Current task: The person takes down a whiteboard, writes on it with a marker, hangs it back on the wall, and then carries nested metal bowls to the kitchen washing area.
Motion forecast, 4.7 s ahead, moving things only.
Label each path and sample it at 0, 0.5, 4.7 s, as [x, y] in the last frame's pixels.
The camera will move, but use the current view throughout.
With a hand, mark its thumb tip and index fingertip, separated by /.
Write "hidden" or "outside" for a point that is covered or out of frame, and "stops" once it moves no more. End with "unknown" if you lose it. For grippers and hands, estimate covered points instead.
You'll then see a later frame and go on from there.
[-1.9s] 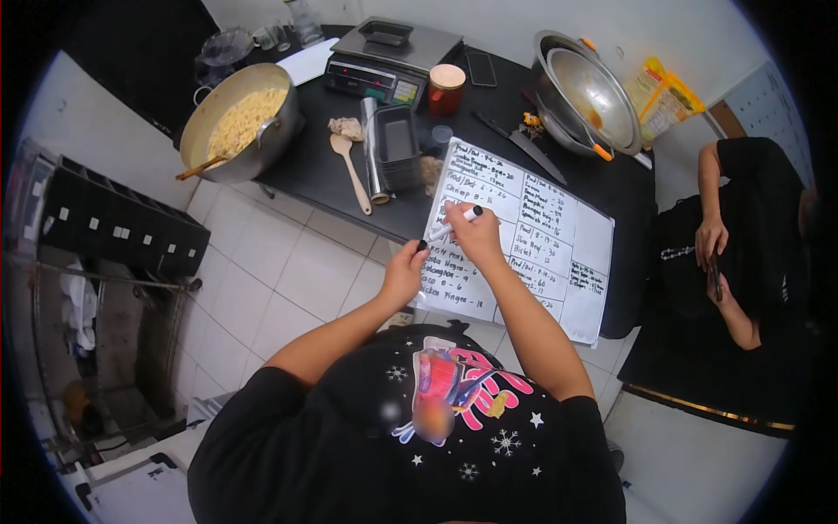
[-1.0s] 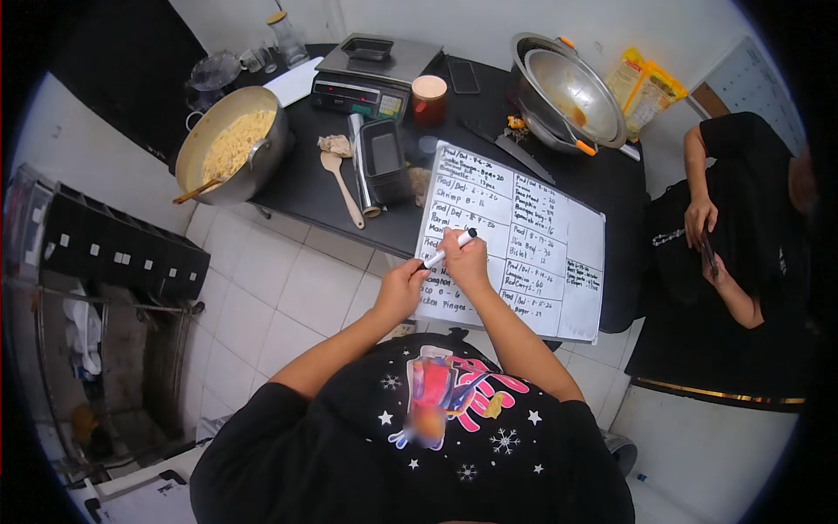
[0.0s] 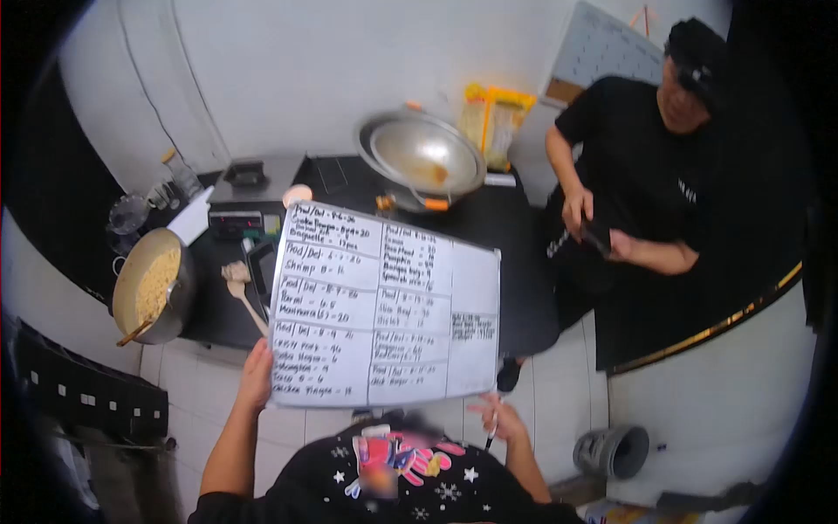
large whiteboard with handwriting: [386, 308] [341, 220] outside
white marker with black cap: [494, 426] [532, 318] outside
left hand: [270, 349]/[281, 341] [173, 314]/[192, 290] outside
right hand: [497, 394]/[483, 395] [524, 309]/[499, 310] outside

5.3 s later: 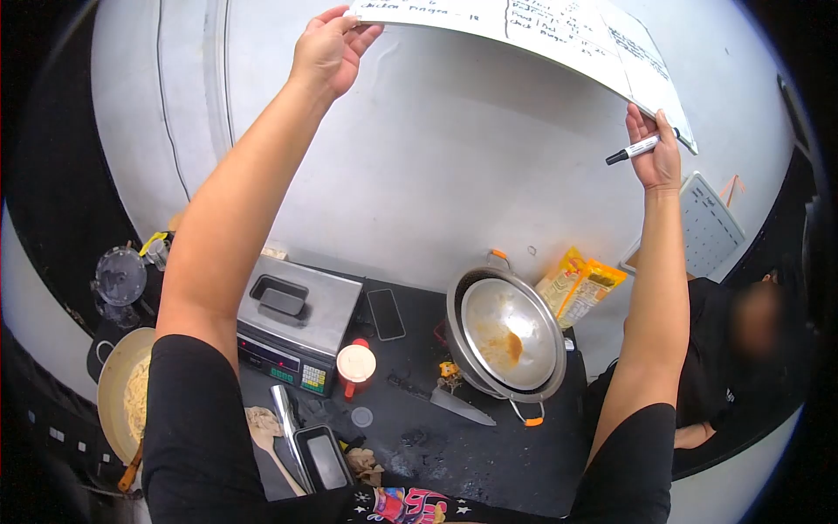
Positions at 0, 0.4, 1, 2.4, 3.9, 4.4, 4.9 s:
large whiteboard with handwriting: [550, 24] [526, 35] [500, 65] [488, 103] stops
white marker with black cap: [638, 148] [614, 168] [569, 203] outside hidden hidden hidden
left hand: [351, 18]/[348, 8] [346, 46]/[343, 36] [346, 112]/[341, 97] outside unknown
right hand: [658, 112]/[644, 102] [634, 132]/[621, 122] [588, 168]/[575, 164] outside [140, 488]/[141, 485] [121, 453]/[123, 450] [101, 470]/[108, 467]

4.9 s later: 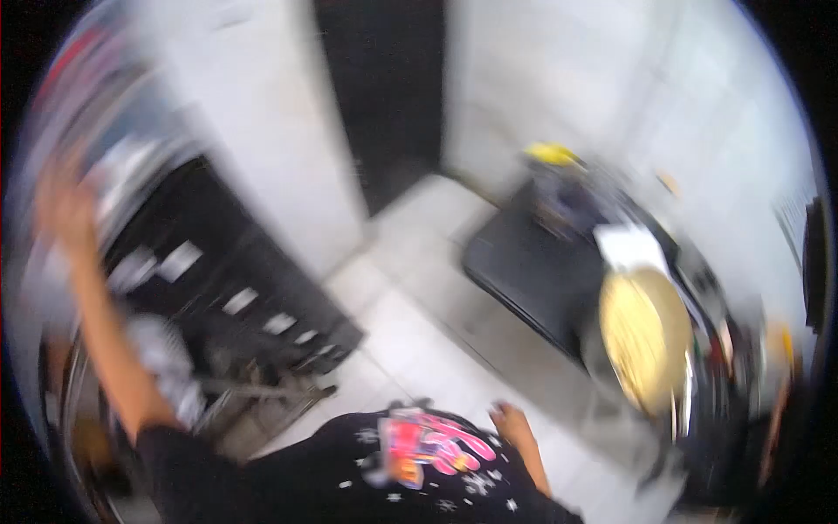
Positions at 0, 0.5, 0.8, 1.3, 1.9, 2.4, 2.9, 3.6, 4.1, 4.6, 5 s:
orange-handled colander with nested steel bowl: [758, 361] [758, 361] [758, 361] [758, 361] [758, 361] [758, 361] [757, 362] [775, 354] [772, 385] [766, 442] hidden
plain steel mixing bowl: [738, 372] [738, 372] [738, 372] [738, 372] [738, 372] [738, 372] [743, 371] [750, 370] [763, 427] hidden hidden
left hand: [86, 162]/[77, 140] [175, 152]/[174, 134] [640, 260]/[651, 227] [749, 384]/[748, 376] [739, 392]/[737, 388] [738, 397]/[734, 389] [757, 372]/[753, 373] [773, 376]/[768, 369] [769, 404]/[765, 399] unknown
right hand: [491, 412]/[497, 405] [546, 473]/[547, 474] outside outside outside [691, 497]/[690, 496] [741, 429]/[739, 426] [744, 390]/[740, 384] [755, 431]/[751, 425] unknown

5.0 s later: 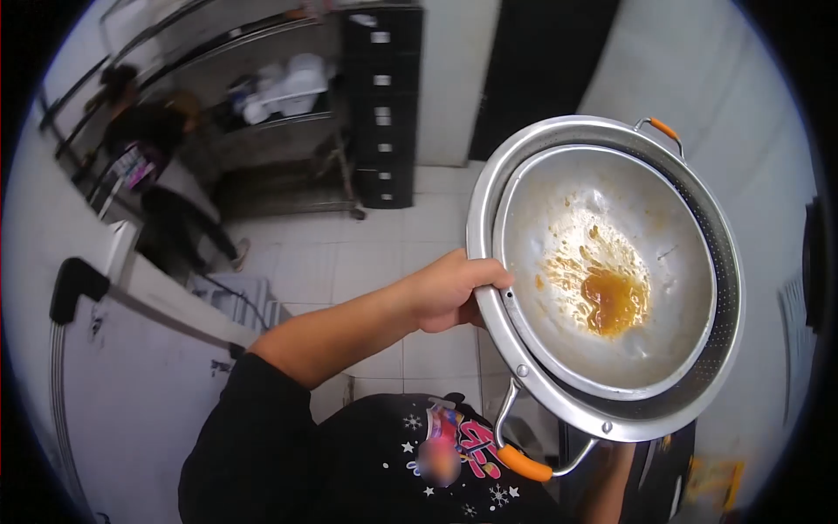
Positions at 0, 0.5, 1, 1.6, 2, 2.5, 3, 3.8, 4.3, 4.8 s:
orange-handled colander with nested steel bowl: [606, 275] [714, 287] [763, 222] [686, 182] [656, 160] [570, 211] [574, 193] [604, 152] [681, 77] [704, 71]
left hand: [510, 277]/[523, 275] [650, 357]/[637, 333] [744, 363]/[712, 345] [702, 323]/[668, 312] [696, 296]/[671, 297] [651, 338]/[634, 333] [684, 327]/[668, 334] [718, 308]/[728, 352] [740, 194]/[737, 164] [744, 188]/[738, 150]

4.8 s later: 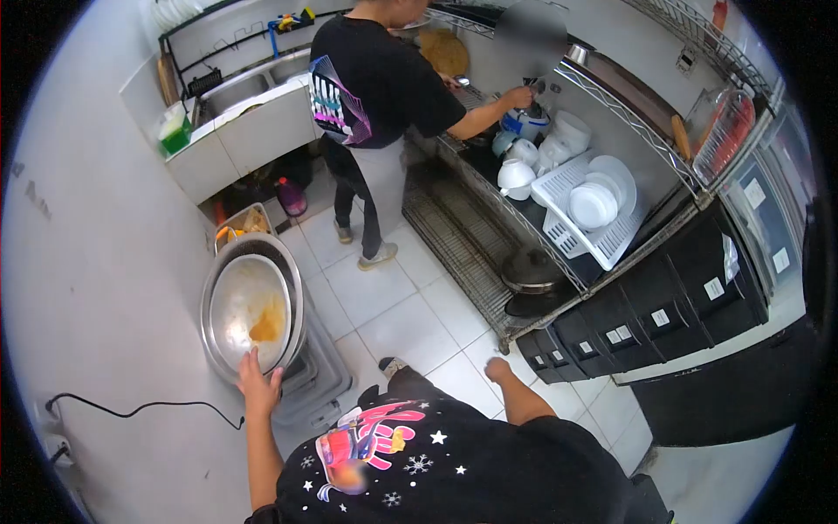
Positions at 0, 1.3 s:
orange-handled colander with nested steel bowl: [251, 312] [270, 311]
left hand: [278, 372]/[253, 350] [293, 352]/[268, 326]
right hand: [487, 371]/[489, 370] [542, 426]/[540, 421]

